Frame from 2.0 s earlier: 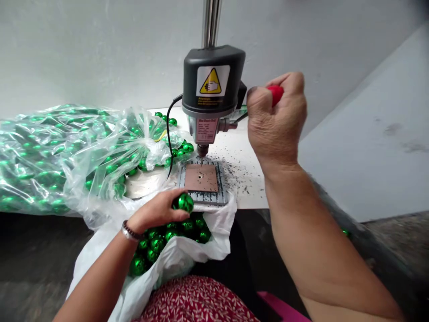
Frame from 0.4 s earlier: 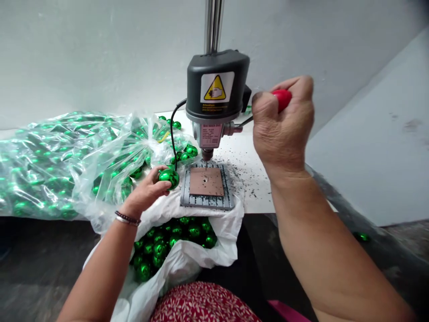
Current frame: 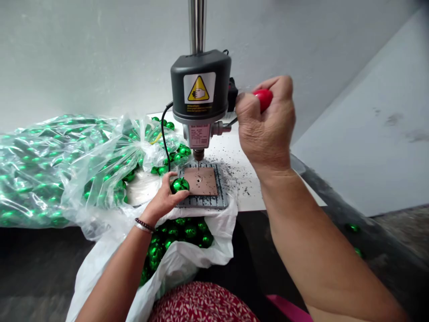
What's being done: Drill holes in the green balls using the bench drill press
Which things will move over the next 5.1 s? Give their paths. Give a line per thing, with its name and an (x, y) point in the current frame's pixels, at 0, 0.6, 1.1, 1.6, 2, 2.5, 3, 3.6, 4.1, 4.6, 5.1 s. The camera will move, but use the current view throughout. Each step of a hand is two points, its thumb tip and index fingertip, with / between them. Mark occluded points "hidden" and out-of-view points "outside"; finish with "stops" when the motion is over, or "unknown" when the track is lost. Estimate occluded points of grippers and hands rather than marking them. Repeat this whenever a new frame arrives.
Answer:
drill press lever with red knob: (262, 99) (263, 99) (264, 99) (264, 100) (264, 105) (262, 135) (254, 153) (260, 128) (265, 107) (264, 112) (263, 115)
shiny green ball: (180, 187) (187, 177) (192, 176) (199, 176) (200, 177) (200, 177) (200, 177) (199, 177) (191, 213) hidden hidden
left hand: (187, 191)/(178, 175) (192, 182)/(188, 170) (196, 182)/(191, 168) (203, 183)/(198, 167) (206, 183)/(200, 169) (205, 184)/(198, 168) (205, 185)/(200, 170) (205, 184)/(199, 172) (193, 225)/(194, 204) (152, 176)/(158, 172) (163, 178)/(160, 165)
right hand: (241, 93)/(251, 99) (243, 92)/(256, 98) (247, 93)/(260, 98) (244, 95)/(258, 98) (245, 100)/(255, 104) (244, 129)/(251, 132) (241, 145)/(244, 148) (243, 122)/(250, 124) (247, 102)/(252, 105) (242, 109)/(253, 110) (245, 111)/(253, 111)

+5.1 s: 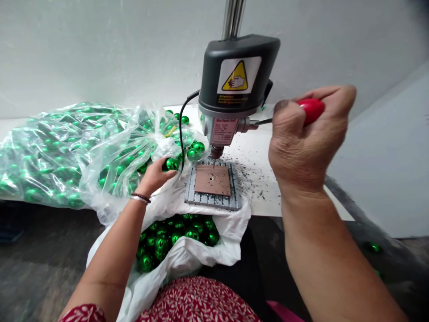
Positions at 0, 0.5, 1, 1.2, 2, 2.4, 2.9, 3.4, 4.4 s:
drill press lever with red knob: (310, 111) (306, 112) (307, 111) (306, 110) (307, 69) (314, 73) (312, 115) (301, 139) (314, 82)
shiny green ball: (171, 165) (195, 178) (200, 173) (205, 172) (213, 175) stops
left hand: (176, 172)/(173, 158) (201, 178)/(198, 169) (204, 172)/(199, 164) (210, 177)/(205, 166) (216, 182)/(213, 165) (218, 181)/(214, 168) (218, 182)/(214, 168) (217, 182)/(214, 169) (218, 182)/(214, 172)
right hand: (286, 105)/(296, 106) (279, 106)/(293, 107) (290, 100)/(292, 105) (290, 97)/(294, 106) (281, 65)/(297, 69) (284, 68)/(311, 74) (289, 112)/(300, 117) (283, 132)/(281, 136) (292, 76)/(291, 91)

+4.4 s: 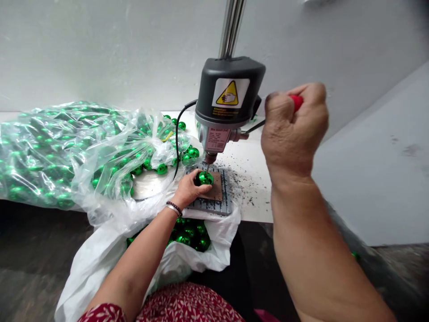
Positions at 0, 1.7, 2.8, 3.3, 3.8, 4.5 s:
drill press lever with red knob: (295, 102) hidden (285, 80) stops
shiny green ball: (205, 180) (195, 273) (211, 271) hidden hidden hidden
shiny green ball: (162, 169) (169, 239) (168, 279) (178, 306) (173, 311) (178, 261)
white sack of green balls: (171, 248) (171, 248) (171, 248) (155, 263) (154, 261) (166, 261)
left hand: (211, 186)/(207, 177) (172, 247)/(173, 227) (165, 274)/(177, 268) (175, 319)/(189, 284) outside/(188, 287) (180, 271)/(185, 244)
right hand: (277, 95)/(277, 107) (287, 67)/(294, 68) (210, 272)/(207, 256) (201, 264)/(208, 255) (198, 244)/(204, 251) (230, 268)/(234, 273)

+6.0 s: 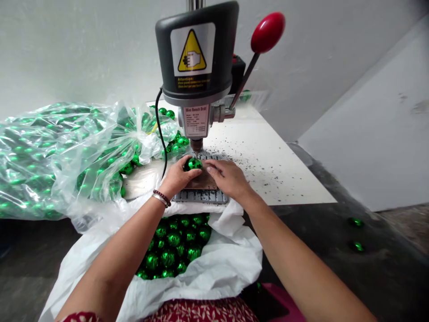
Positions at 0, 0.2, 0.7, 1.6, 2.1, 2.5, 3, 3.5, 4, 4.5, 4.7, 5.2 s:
drill press lever with red knob: (267, 33) (267, 33) (267, 33) (281, 76) (289, 101) (276, 127) (269, 142) (274, 138) (293, 71) (294, 67) (295, 66) (294, 54)
shiny green ball: (194, 165) (195, 167) (198, 168) (198, 170) (199, 169) (200, 170) (199, 170) (199, 170) (177, 215) hidden hidden hidden
shiny green ball: hidden hidden hidden hidden hidden hidden hidden hidden hidden (141, 157) (144, 160) (165, 173)
left hand: (200, 171)/(194, 157) (200, 173)/(197, 157) (201, 175)/(201, 163) (202, 178)/(198, 159) (202, 179)/(200, 160) (202, 179)/(200, 161) (202, 179)/(199, 161) (202, 179)/(200, 163) (174, 211)/(180, 192) (141, 164)/(142, 156) (147, 168)/(144, 158) (164, 173)/(167, 165)

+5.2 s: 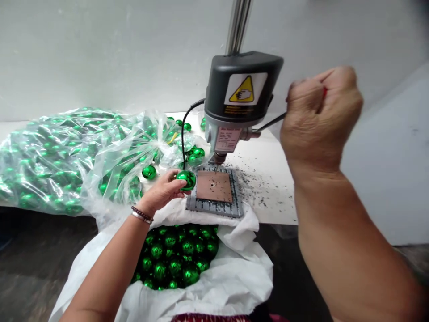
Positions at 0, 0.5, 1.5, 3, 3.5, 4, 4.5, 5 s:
drill press lever with red knob: (323, 92) (319, 79) (324, 89) (292, 167) (315, 92) (322, 91) stops
shiny green ball: (186, 181) (207, 180) (215, 181) (215, 181) (203, 206) hidden hidden hidden
shiny green ball: (149, 172) (149, 172) (149, 172) (149, 172) (149, 172) (146, 171) (156, 173) (199, 178)
left hand: (187, 181)/(187, 174) (213, 179)/(210, 177) (220, 188)/(212, 171) (220, 189)/(215, 174) (206, 219)/(208, 199) (149, 173)/(150, 168) (161, 178)/(159, 174) (205, 179)/(199, 172)
right hand: (305, 81)/(298, 96) (303, 70)/(313, 86) (299, 75)/(310, 92) (279, 157)/(277, 160) (302, 78)/(301, 94) (303, 82)/(300, 94) (301, 79)/(305, 93) (293, 76)/(308, 90)

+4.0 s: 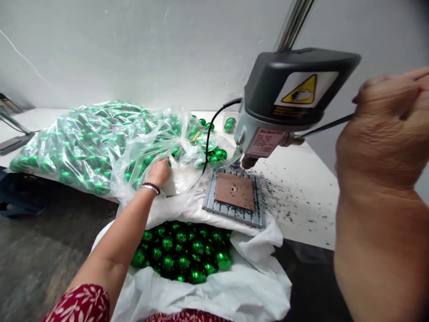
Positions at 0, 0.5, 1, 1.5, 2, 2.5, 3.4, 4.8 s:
drill press lever with red knob: (412, 95) (413, 94) (414, 91) (414, 90) (416, 92) (422, 112) (367, 172) (412, 91)
shiny green ball: (167, 165) (176, 168) (220, 180) (229, 180) (235, 186) (235, 185) (235, 185) (218, 275)
left hand: (169, 168)/(171, 163) (181, 174)/(179, 170) (228, 181)/(221, 173) (237, 187)/(230, 173) (241, 193)/(237, 179) unknown
right hand: (382, 83)/(375, 97) (381, 79)/(387, 96) (371, 74)/(394, 92) (372, 71)/(398, 90) (373, 75)/(399, 93) (394, 89)/(394, 112) (341, 159)/(339, 163) (381, 84)/(379, 99)

